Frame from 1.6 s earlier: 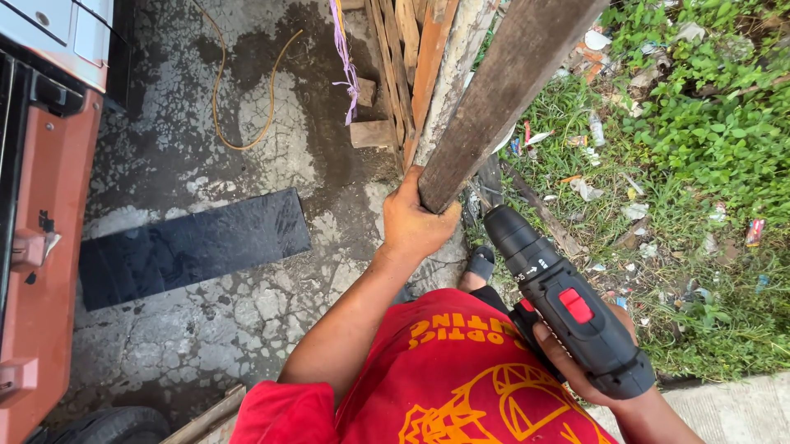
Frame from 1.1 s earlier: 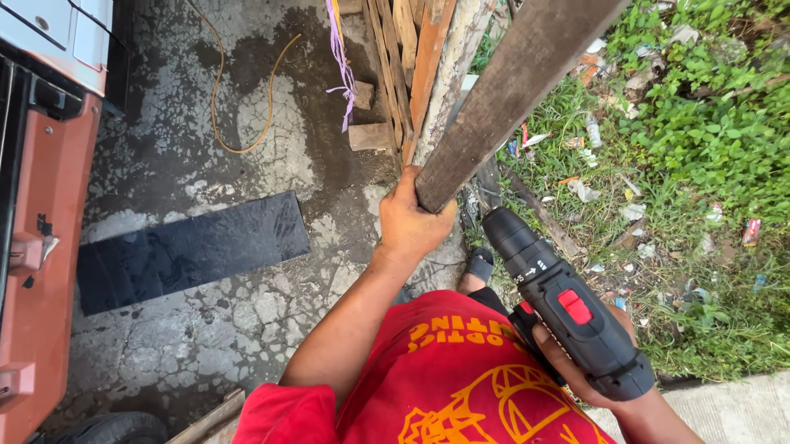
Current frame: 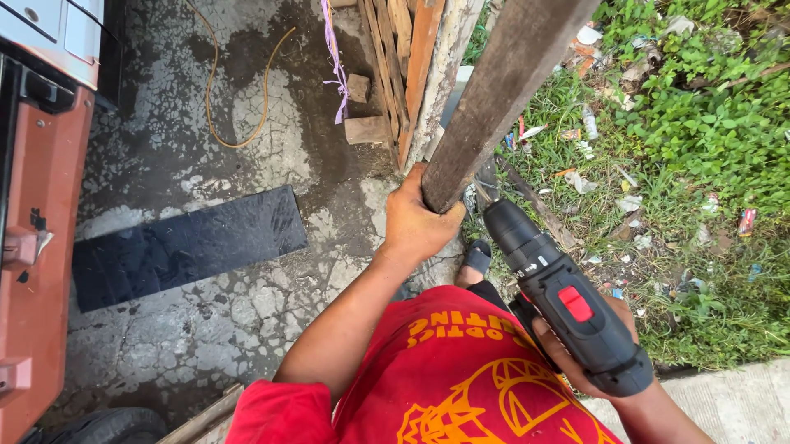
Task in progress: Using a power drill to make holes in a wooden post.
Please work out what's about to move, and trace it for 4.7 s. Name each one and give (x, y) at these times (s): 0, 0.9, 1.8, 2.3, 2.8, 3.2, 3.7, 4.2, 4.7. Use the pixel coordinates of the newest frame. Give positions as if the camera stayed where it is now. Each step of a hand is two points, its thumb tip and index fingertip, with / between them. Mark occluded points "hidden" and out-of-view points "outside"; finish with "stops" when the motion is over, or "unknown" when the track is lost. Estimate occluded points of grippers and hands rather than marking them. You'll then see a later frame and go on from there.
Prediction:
weathered wooden post: (444, 186) (414, 188) (405, 179) (408, 179) (418, 185) (422, 187) (419, 188) (424, 196) (422, 189)
black and red cordless drill: (565, 298) (578, 304) (539, 295) (543, 295) (548, 296) (543, 288) (536, 285) (534, 290) (533, 280)
left hand: (458, 199)/(442, 174) (412, 194)/(433, 183) (430, 193)/(415, 157) (427, 192)/(414, 156) (433, 203)/(426, 165) (436, 203)/(415, 164) (437, 207)/(425, 173) (436, 220)/(430, 179) (436, 202)/(417, 169)
right hand: (537, 323)/(535, 298) (549, 334)/(553, 314) (517, 325)/(519, 305) (522, 327)/(524, 306) (524, 322)/(519, 299) (522, 321)/(521, 301) (517, 317)/(518, 299) (527, 323)/(527, 286) (516, 315)/(517, 297)

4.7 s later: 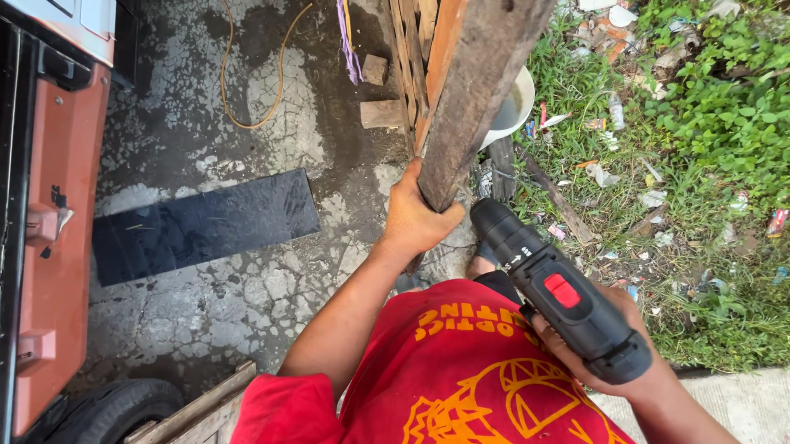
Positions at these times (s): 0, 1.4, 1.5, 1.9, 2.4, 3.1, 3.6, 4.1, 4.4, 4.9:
weathered wooden post: (441, 185) (461, 171) (459, 168) (471, 183) (470, 226) (517, 211) (614, 217) (648, 235) (664, 243) (611, 227)
black and red cordless drill: (555, 289) (575, 268) (582, 269) (576, 269) (572, 289) (656, 310) (733, 323) (775, 357) (787, 376) outside
left hand: (455, 200)/(437, 164) (476, 187)/(461, 154) (474, 184)/(458, 152) (486, 202)/(472, 166) (490, 244)/(474, 220) (528, 229)/(508, 194) (628, 238)/(594, 190) (665, 257)/(636, 211) (678, 264)/(655, 222) (628, 255)/(618, 234)
right hand: (536, 324)/(538, 306) (551, 300)/(550, 278) (555, 305)/(554, 279) (554, 307)/(553, 282) (557, 328)/(553, 301) (627, 346)/(627, 311) (687, 355)/(690, 322) (727, 387)/(729, 357) (738, 405)/(737, 376) (789, 442)/(788, 408)

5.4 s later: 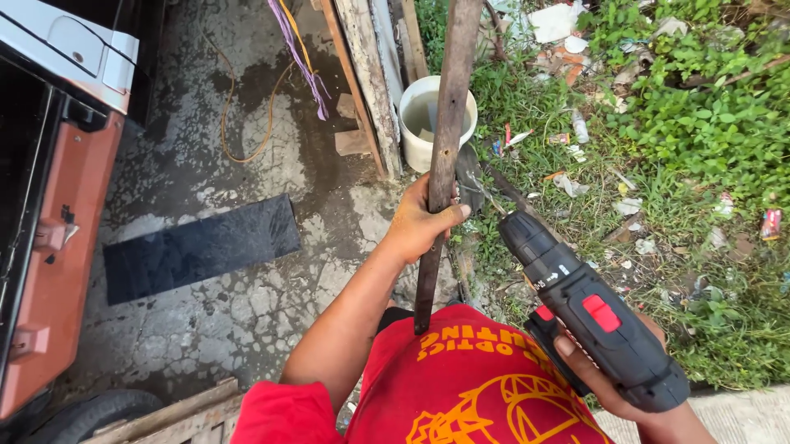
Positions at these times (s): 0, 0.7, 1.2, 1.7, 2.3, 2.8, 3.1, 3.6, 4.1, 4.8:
weathered wooden post: (441, 185) (437, 189) (431, 188) (431, 190) (395, 222) (234, 209) (136, 186) (77, 137) (56, 27) outside
black and red cordless drill: (586, 308) (565, 297) (520, 303) (511, 294) (493, 306) (335, 227) (228, 192) (143, 135) (105, 10) outside
left hand: (466, 210)/(454, 193) (460, 208)/(446, 186) (448, 218)/(436, 185) (457, 215)/(448, 185) (410, 241)/(402, 214) (250, 216)/(235, 203) (152, 189)/(135, 177) (94, 133)/(78, 122) (66, 25)/(58, 20) outside
right hand: (559, 341)/(562, 314) (542, 332)/(541, 309) (518, 350)/(524, 317) (524, 358)/(536, 322) (495, 342)/(493, 310) (335, 263)/(324, 247) (229, 227)/(223, 211) (148, 163)/(146, 155) (108, 36)/(103, 24) outside

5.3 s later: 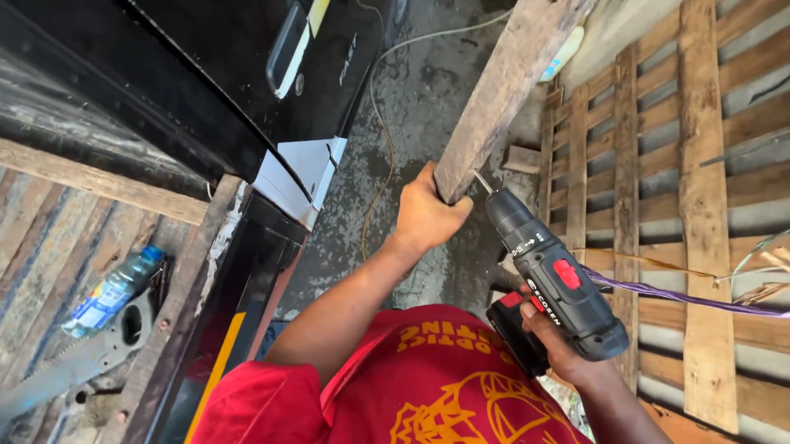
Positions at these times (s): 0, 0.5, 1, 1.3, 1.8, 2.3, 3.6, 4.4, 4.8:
weathered wooden post: (456, 178) (489, 163) (522, 163) (530, 169) (530, 171) (526, 178) (523, 180) (517, 171) (531, 174)
black and red cordless drill: (554, 275) (575, 257) (616, 271) (629, 283) (646, 270) (619, 268) (607, 275) (611, 290) (615, 280)
left hand: (467, 198)/(454, 170) (498, 184)/(484, 159) (532, 186)/(516, 157) (539, 190)/(522, 161) (534, 190)/(511, 160) (536, 200)/(524, 171) (530, 200)/(522, 171) (523, 193)/(511, 167) (537, 198)/(516, 170)
right hand: (529, 312)/(531, 286) (548, 294)/(548, 273) (586, 305)/(587, 288) (602, 315)/(600, 296) (616, 305)/(618, 287) (595, 306)/(595, 289) (585, 306)/(584, 289) (591, 321)/(597, 296) (594, 307)/(603, 281)

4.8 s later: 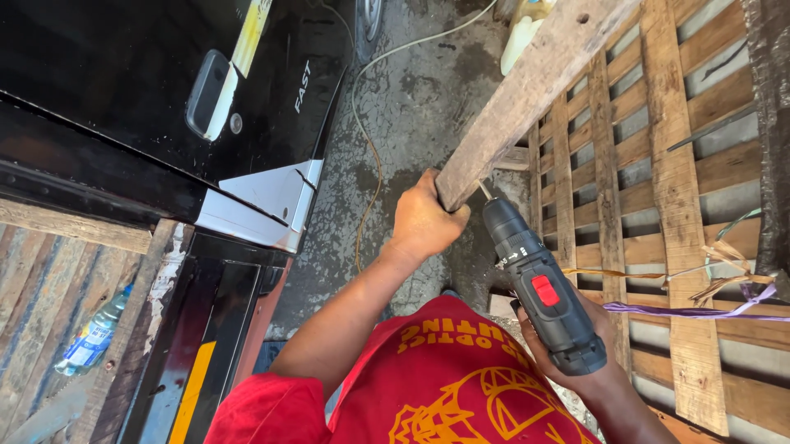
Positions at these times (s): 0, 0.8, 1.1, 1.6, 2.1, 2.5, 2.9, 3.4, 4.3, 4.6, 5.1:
weathered wooden post: (457, 184) (471, 185) (459, 180) (444, 177) (442, 181) (441, 184) (447, 185) (449, 183) (456, 192) (461, 198) (461, 201)
black and red cordless drill: (539, 286) (555, 302) (558, 312) (549, 303) (539, 289) (551, 302) (534, 294) (523, 275) (534, 294) (527, 284) (538, 292)
left hand: (464, 208)/(443, 181) (473, 211)/(455, 181) (465, 204)/(443, 177) (456, 205)/(456, 190) (447, 212)/(444, 182) (436, 210)/(429, 177) (444, 212)/(435, 179) (444, 212)/(434, 173) (450, 222)/(440, 189) (456, 229)/(447, 199) (457, 228)/(445, 196)
right hand: (520, 316)/(527, 288) (532, 331)/(542, 313) (533, 334)/(545, 307) (530, 332)/(538, 311) (524, 321)/(529, 292) (534, 338)/(541, 326) (521, 330)/(525, 296) (509, 306)/(514, 270) (517, 330)/(521, 300) (513, 318)/(517, 291) (523, 321)/(526, 297)

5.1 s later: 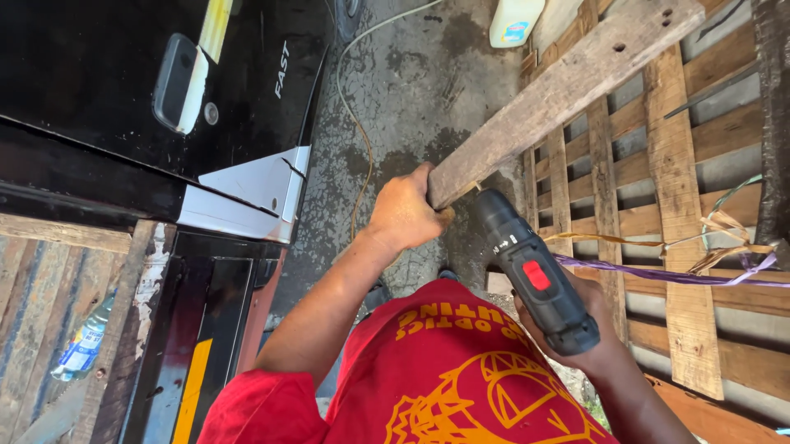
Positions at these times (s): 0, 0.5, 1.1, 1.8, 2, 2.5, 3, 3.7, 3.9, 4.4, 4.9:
weathered wooden post: (451, 183) (445, 179) (443, 180) (439, 184) (438, 183) (440, 181) (448, 191) (430, 180) (437, 184) stops
black and red cordless drill: (533, 273) (533, 277) (534, 280) (527, 259) (524, 257) (539, 258) (524, 255) (542, 292) (533, 283) stops
left hand: (447, 211)/(434, 178) (444, 208)/(431, 178) (444, 208)/(433, 181) (439, 218)/(424, 189) (442, 211)/(421, 185) (437, 216)/(420, 187) (444, 223)/(425, 194) (443, 197)/(436, 181) (447, 201)/(438, 186) (442, 201)/(416, 172) (443, 205)/(417, 177)
right hand: (518, 303)/(520, 279) (519, 314)/(521, 282) (517, 312)/(519, 293) (514, 296)/(517, 284) (508, 291)/(510, 278) (530, 293)/(533, 276) (512, 294)/(517, 280) (528, 322)/(528, 305) stops

